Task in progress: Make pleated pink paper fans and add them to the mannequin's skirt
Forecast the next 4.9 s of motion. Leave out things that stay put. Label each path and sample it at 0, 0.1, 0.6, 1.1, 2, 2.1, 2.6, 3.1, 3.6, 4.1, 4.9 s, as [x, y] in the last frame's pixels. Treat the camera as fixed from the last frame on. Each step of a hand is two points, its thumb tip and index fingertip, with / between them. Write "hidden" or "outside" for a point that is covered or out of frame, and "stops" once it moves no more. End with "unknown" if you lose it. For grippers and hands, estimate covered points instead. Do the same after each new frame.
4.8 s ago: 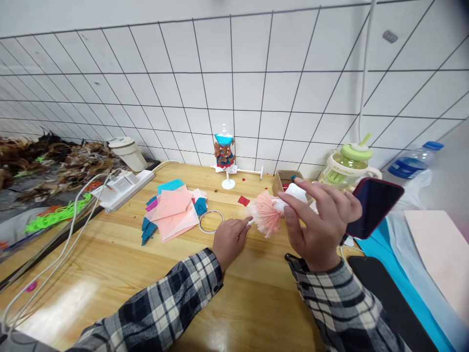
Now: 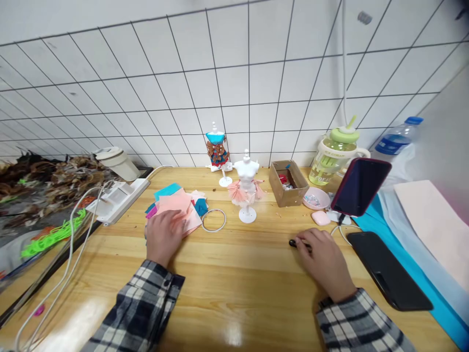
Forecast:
pink paper sheet: [174, 203] [174, 203] [171, 208] [175, 207] [221, 313] [229, 302] [244, 254] [248, 253] [252, 254] [253, 258] [253, 254]
left hand: [185, 221]/[183, 214] [179, 222]/[174, 216] [158, 217]/[158, 216] [175, 222]/[172, 216] [219, 261]/[219, 264] [239, 261]/[236, 266] [234, 239]/[237, 224] [242, 245]/[245, 235] [246, 255]/[252, 236] [244, 254]/[245, 248] [245, 252]/[242, 229]
right hand: [296, 240]/[296, 243] [298, 239]/[297, 238] [293, 243]/[291, 240] [293, 244]/[291, 241] [286, 240]/[280, 232] [273, 240]/[257, 241] [260, 250]/[257, 250] [263, 254]/[262, 250] [263, 259]/[263, 252] [268, 258]/[264, 249] [269, 253]/[272, 233]

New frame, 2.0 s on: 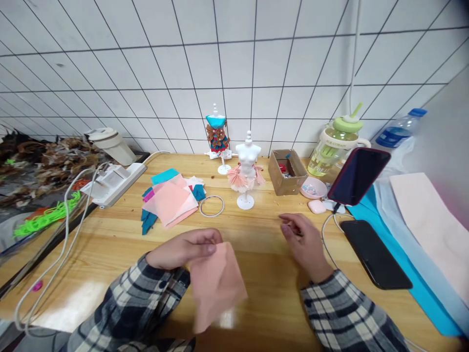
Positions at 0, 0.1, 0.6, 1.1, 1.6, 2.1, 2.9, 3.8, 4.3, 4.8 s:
pink paper sheet: [218, 284] [226, 275] [241, 234] [245, 233] [249, 234] [250, 237] [250, 234] [251, 228] [242, 260] [245, 248]
left hand: [216, 241]/[215, 244] [235, 241]/[232, 246] [231, 221]/[234, 208] [239, 228]/[242, 219] [243, 236]/[248, 220] [240, 236]/[241, 231] [242, 235]/[239, 214] [233, 228]/[238, 217] [244, 261]/[247, 258] [244, 249]/[244, 243]
right hand: [281, 224]/[276, 217] [270, 223]/[253, 224] [256, 233]/[253, 233] [259, 236]/[258, 233] [259, 241]/[258, 235] [263, 240]/[260, 232] [265, 236]/[268, 218] [272, 234]/[266, 232] [264, 251]/[255, 247] [255, 247]/[259, 246]

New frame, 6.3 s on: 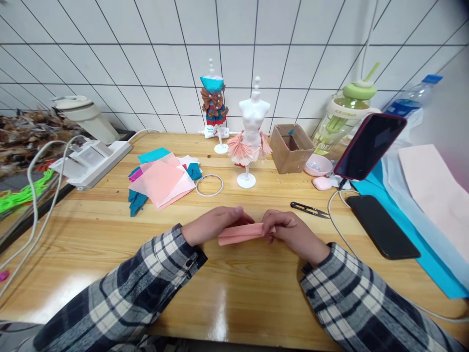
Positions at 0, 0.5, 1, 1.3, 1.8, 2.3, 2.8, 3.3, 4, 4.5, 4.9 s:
pink paper sheet: [243, 233] [252, 228] [257, 216] [258, 208] [260, 222] [256, 230] [259, 227] [259, 228] [260, 228] [255, 218] [244, 205]
black thread snips: [310, 209] [310, 209] [310, 209] [310, 209] [310, 209] [310, 209] [310, 209] [310, 209] [310, 209] [310, 209] [298, 204]
left hand: [245, 210]/[252, 222] [252, 228]/[245, 235] [254, 223]/[248, 231] [259, 218]/[253, 229] [262, 223]/[259, 229] [259, 220]/[260, 224] [264, 222]/[266, 227] [262, 221]/[265, 227] [263, 227]/[262, 233] [260, 223]/[259, 228] [244, 205]/[246, 212]
right hand: [268, 230]/[265, 234] [265, 227]/[262, 229] [265, 215]/[266, 212] [265, 214]/[259, 208] [258, 220]/[258, 219] [259, 220]/[259, 217] [268, 219]/[255, 215] [269, 219]/[257, 215] [263, 216]/[261, 219] [275, 206]/[272, 200] [292, 205]/[298, 206]

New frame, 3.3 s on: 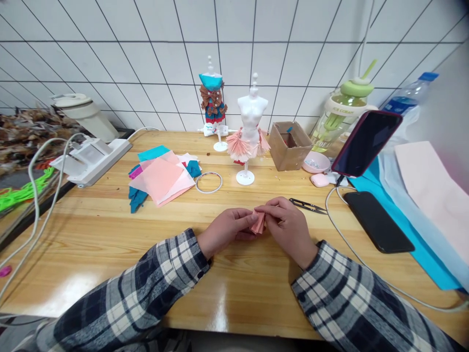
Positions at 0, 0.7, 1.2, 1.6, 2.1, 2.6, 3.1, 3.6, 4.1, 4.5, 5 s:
pink paper sheet: [258, 223] [259, 223] [254, 213] [243, 200] [242, 202] [254, 214] [253, 212] [254, 213] [257, 211] [258, 219] [245, 211]
black thread snips: [308, 206] [308, 206] [308, 206] [295, 200] [283, 204] [283, 211] [282, 211] [284, 209] [287, 207] [289, 208] [282, 210]
left hand: [260, 215]/[263, 222] [262, 222]/[261, 228] [259, 218]/[257, 223] [243, 201]/[245, 208] [238, 195]/[247, 207] [250, 204]/[261, 215] [242, 199]/[261, 219] [249, 203]/[263, 223] [252, 207]/[264, 224] [254, 210]/[263, 213] [251, 204]/[249, 204]
right hand: [268, 215]/[255, 210] [262, 211]/[260, 214] [274, 202]/[270, 196] [290, 201]/[296, 203] [274, 210]/[269, 206] [264, 222]/[260, 203] [263, 216]/[259, 205] [264, 215]/[260, 209] [267, 209]/[262, 212] [269, 208]/[264, 209] [270, 211]/[260, 213]

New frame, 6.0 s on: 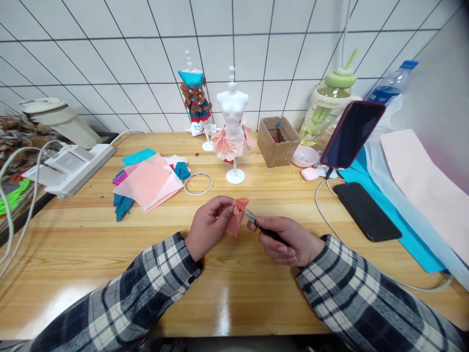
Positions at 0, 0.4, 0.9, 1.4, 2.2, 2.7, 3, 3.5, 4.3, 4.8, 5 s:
black thread snips: [262, 228] [263, 228] [260, 224] [255, 219] [259, 226] [258, 223] [253, 221] [258, 227] [250, 223] [251, 226] [255, 228]
left hand: [237, 205]/[238, 205] [236, 205]/[238, 205] [239, 215]/[241, 210] [240, 215]/[236, 217] [249, 222]/[249, 223] [247, 218]/[247, 223] [247, 219]/[246, 223] [248, 226]/[245, 231] [252, 227]/[242, 234] stops
right hand: [257, 221]/[254, 231] [257, 222]/[254, 232] [254, 222]/[247, 226] [250, 222]/[245, 223] [256, 214]/[253, 230] [255, 214]/[254, 226] [254, 214]/[257, 228] [254, 216]/[258, 229] [251, 216]/[253, 225] stops

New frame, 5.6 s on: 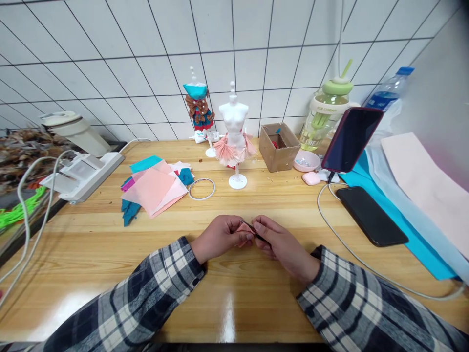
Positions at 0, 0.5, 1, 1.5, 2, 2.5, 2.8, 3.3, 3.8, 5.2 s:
pink paper sheet: [245, 229] [245, 229] [246, 232] [244, 231] [243, 229] [248, 242] [246, 233] [243, 228] [244, 229] [248, 213]
black thread snips: [257, 234] [254, 232] [254, 233] [254, 234] [256, 233] [258, 223] [264, 222] [270, 218] [266, 225] [269, 212]
small pink paper piece: hidden hidden hidden hidden hidden hidden hidden [251, 219] [258, 207] [258, 207]
left hand: [255, 235]/[244, 243] [256, 237]/[248, 244] [256, 239]/[248, 244] [253, 237]/[247, 243] [252, 235]/[244, 242] [255, 245]/[250, 248] [253, 238]/[250, 240] [251, 233]/[249, 228] [250, 233]/[250, 234] [256, 223]/[258, 222]
right hand: [252, 221]/[255, 232] [250, 222]/[254, 231] [250, 222]/[254, 232] [252, 221]/[256, 231] [253, 218]/[256, 230] [257, 216]/[260, 228] [253, 225]/[251, 221] [259, 220]/[260, 222] [252, 230]/[250, 219] [256, 215]/[258, 218]

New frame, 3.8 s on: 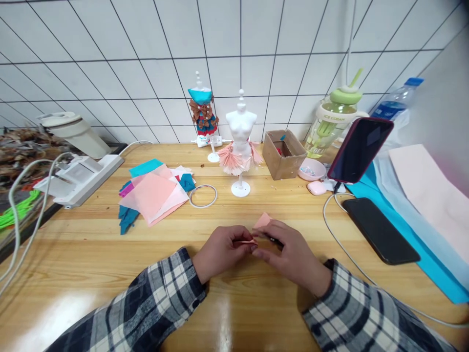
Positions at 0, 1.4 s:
pink paper sheet: [247, 242] [252, 225]
black thread snips: [271, 239] [275, 225]
left hand: [254, 246]/[254, 246] [261, 237]/[262, 235]
right hand: [257, 244]/[254, 232] [261, 228]/[262, 231]

